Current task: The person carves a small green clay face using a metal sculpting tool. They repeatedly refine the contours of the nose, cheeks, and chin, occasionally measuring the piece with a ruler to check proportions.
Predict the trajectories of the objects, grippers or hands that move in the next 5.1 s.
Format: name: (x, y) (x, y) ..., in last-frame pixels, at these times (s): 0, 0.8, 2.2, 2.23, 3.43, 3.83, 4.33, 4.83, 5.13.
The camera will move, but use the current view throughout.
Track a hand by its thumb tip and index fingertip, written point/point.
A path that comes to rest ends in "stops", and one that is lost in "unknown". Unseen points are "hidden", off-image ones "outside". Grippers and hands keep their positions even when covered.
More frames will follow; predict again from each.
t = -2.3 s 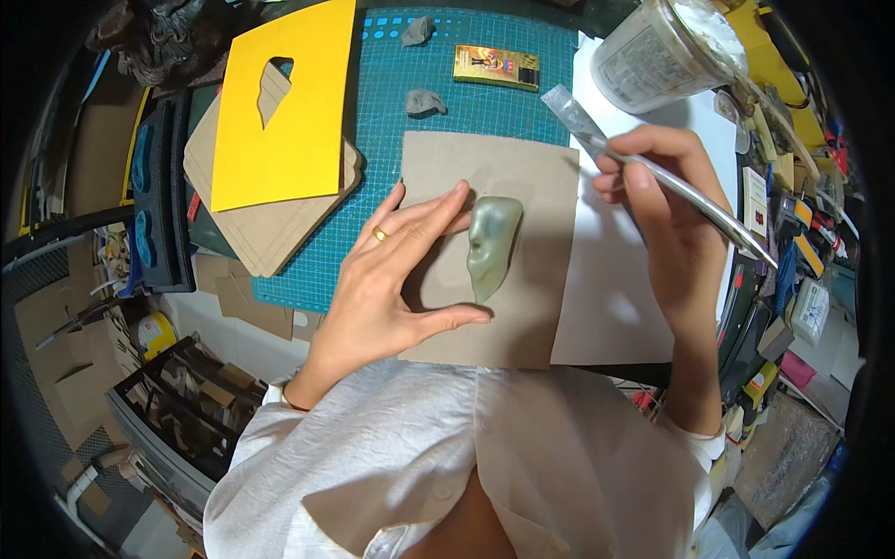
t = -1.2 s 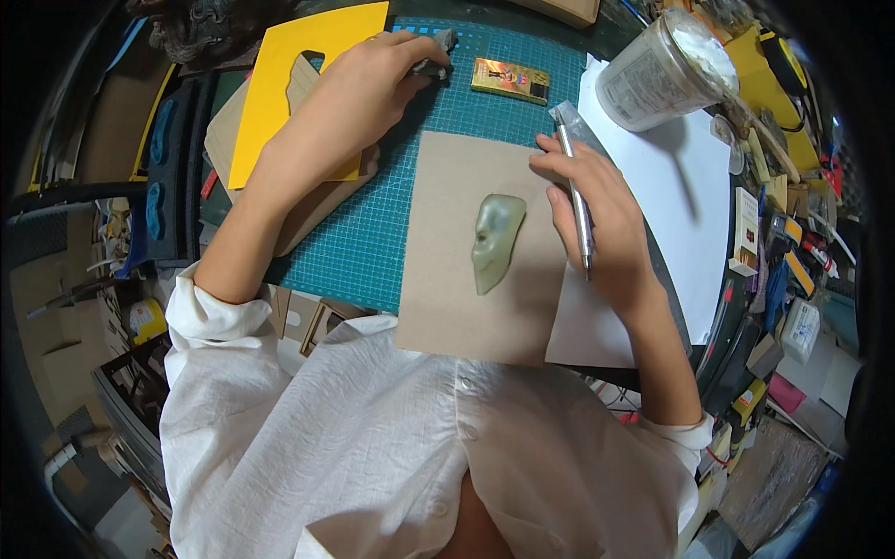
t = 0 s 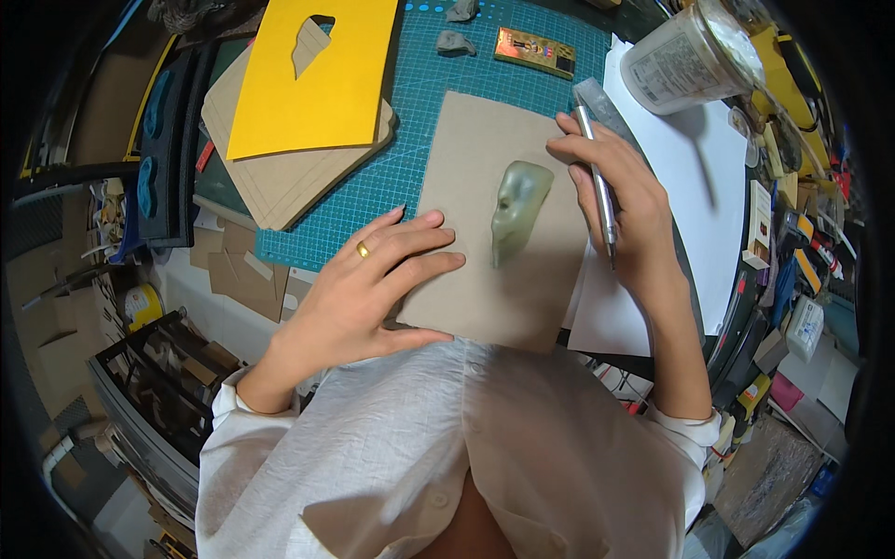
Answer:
silver mechanical pencil: (600, 187) (603, 173) (628, 142) (634, 141) (600, 211) (601, 214) (601, 215) (642, 174) (648, 156)
brown cardboard sheet: (496, 224) (504, 218) (506, 203) (506, 199) (496, 208) (497, 204) (497, 201) (502, 202) (507, 203)
left hand: (447, 343)/(458, 262) (456, 344)/(464, 248) (476, 313)/(454, 210) (483, 310)/(458, 203) (466, 260)/(484, 219) (465, 258)/(485, 218) (462, 259)/(494, 216) (484, 275)/(469, 169) (479, 275)/(468, 181)
right hand: (580, 171)/(565, 144) (585, 164)/(567, 138) (569, 112)/(582, 146) (575, 110)/(581, 145) (536, 213)/(537, 174) (536, 214)/(537, 175) (535, 217)/(539, 178) (651, 130)/(580, 128) (648, 101)/(588, 123)

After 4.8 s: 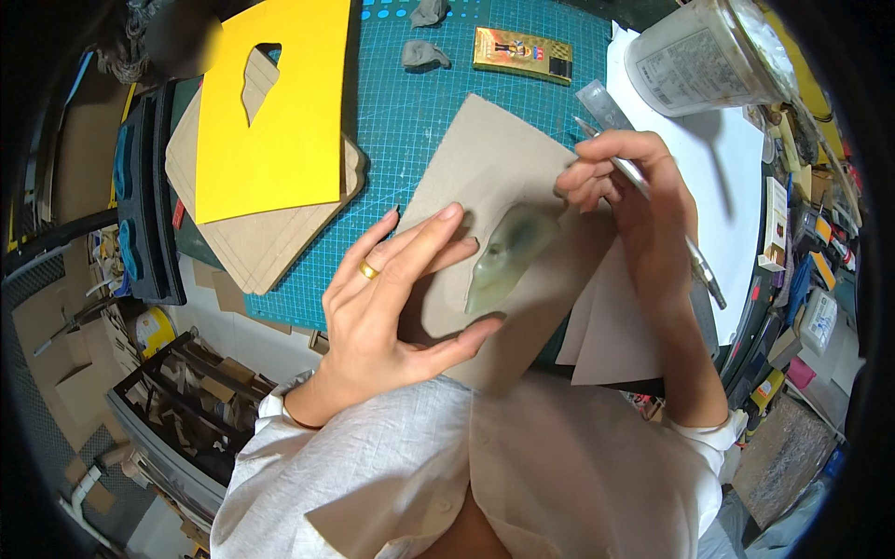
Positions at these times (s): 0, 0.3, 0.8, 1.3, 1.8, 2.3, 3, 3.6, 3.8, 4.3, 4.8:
silver mechanical pencil: (657, 207) (666, 190) (655, 180) (659, 179) (646, 189) (650, 164) (641, 216) (654, 271) (651, 281) (638, 285) (633, 284)
brown cardboard sheet: (496, 240) (503, 237) (497, 238) (496, 240) (497, 240) (498, 232) (491, 236) (489, 255) stops
left hand: (483, 316)/(455, 211) (478, 313)/(456, 223) (469, 329)/(464, 261) (463, 340)/(461, 283) (473, 351)/(460, 276) (480, 337)/(458, 217) (440, 319)/(406, 215) (451, 322)/(421, 210) stops
right hand: (670, 155)/(582, 147) (668, 122)/(592, 144) (559, 141)/(607, 172) (558, 147)/(623, 177) (548, 164)/(609, 186) (649, 113)/(577, 171) (593, 177)/(584, 169) (593, 236)/(605, 243) (584, 235)/(619, 259) (572, 240)/(612, 265) (576, 238)/(616, 263)

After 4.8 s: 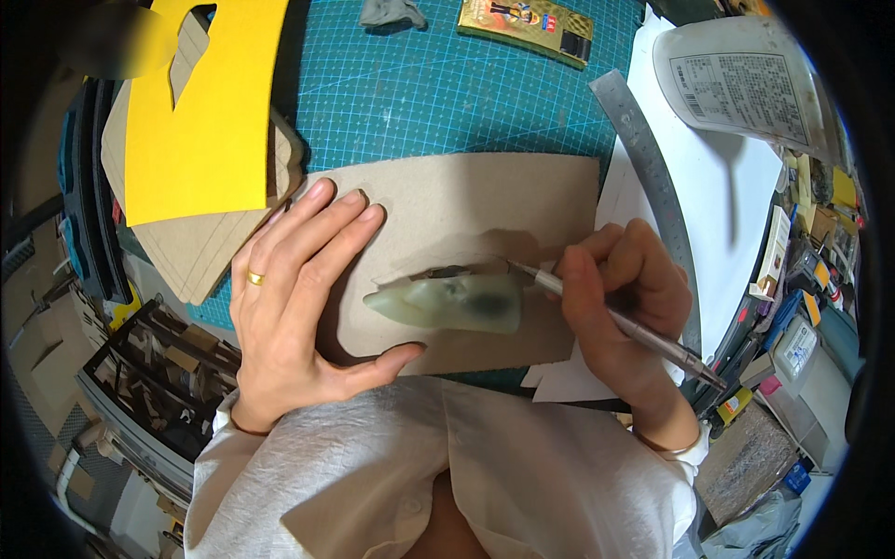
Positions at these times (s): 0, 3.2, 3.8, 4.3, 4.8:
silver mechanical pencil: (621, 321) (629, 329) (632, 332) stops

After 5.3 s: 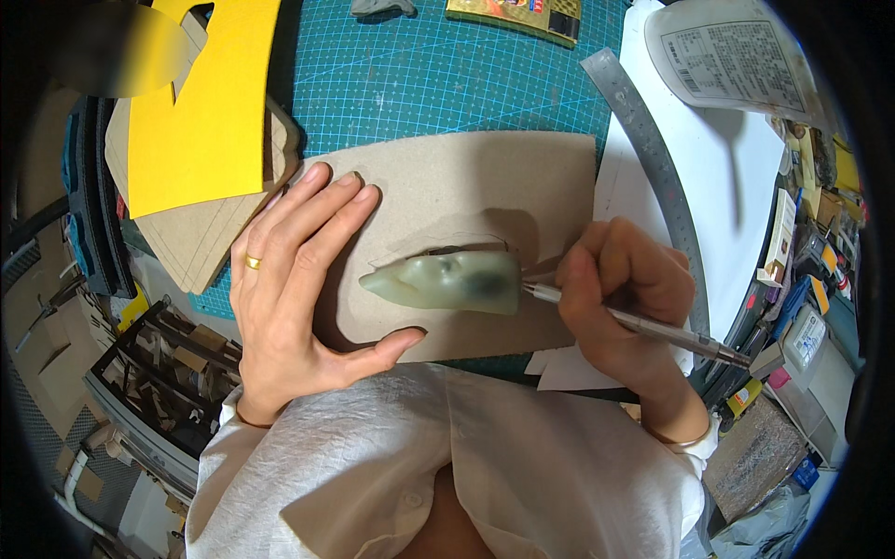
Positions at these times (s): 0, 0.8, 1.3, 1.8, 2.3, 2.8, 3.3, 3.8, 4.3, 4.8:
silver mechanical pencil: (638, 323) (681, 340) (634, 338) (633, 339) (635, 341) (632, 345) (635, 346) (643, 322) (604, 272) (605, 231)
brown cardboard sheet: (449, 247) (452, 242) (451, 241) hidden hidden hidden (451, 241) (462, 237) stops
left hand: (412, 323)/(369, 195) (405, 360)/(356, 191) (427, 365)/(352, 201) unknown
right hand: (563, 257)/(608, 296) (649, 278)/(678, 308) (568, 271)/(610, 304) (572, 270)/(610, 304) (569, 272)/(610, 309) (567, 277)/(606, 312) (572, 279)/(612, 311) (608, 306)/(625, 278) (587, 254)/(592, 213) (570, 209)/(561, 169)

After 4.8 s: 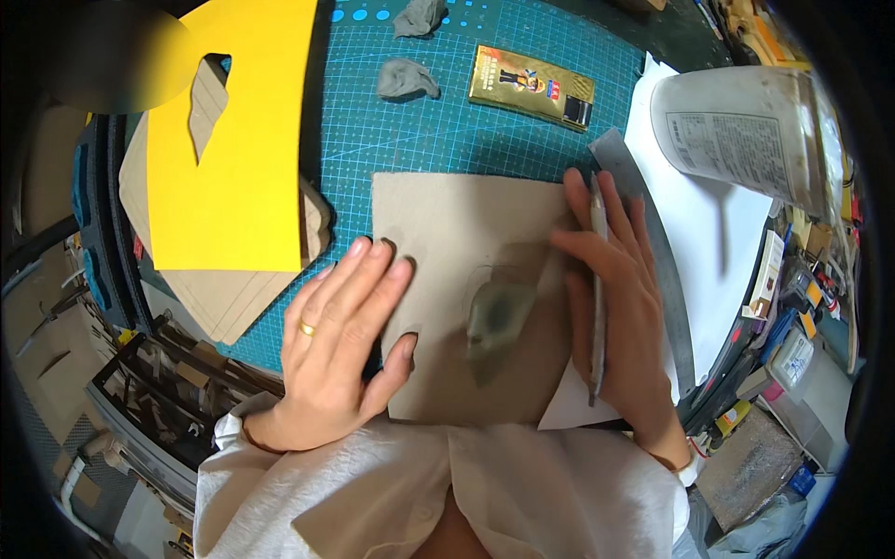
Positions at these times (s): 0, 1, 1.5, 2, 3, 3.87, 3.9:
silver mechanical pencil: (600, 293) (615, 345) stops
right hand: (571, 270)/(565, 238) (562, 301)/(601, 322) (557, 302)/(595, 322) (559, 298)/(595, 320) (571, 303)/(601, 321) (563, 302)/(597, 323) (562, 302)/(596, 323)

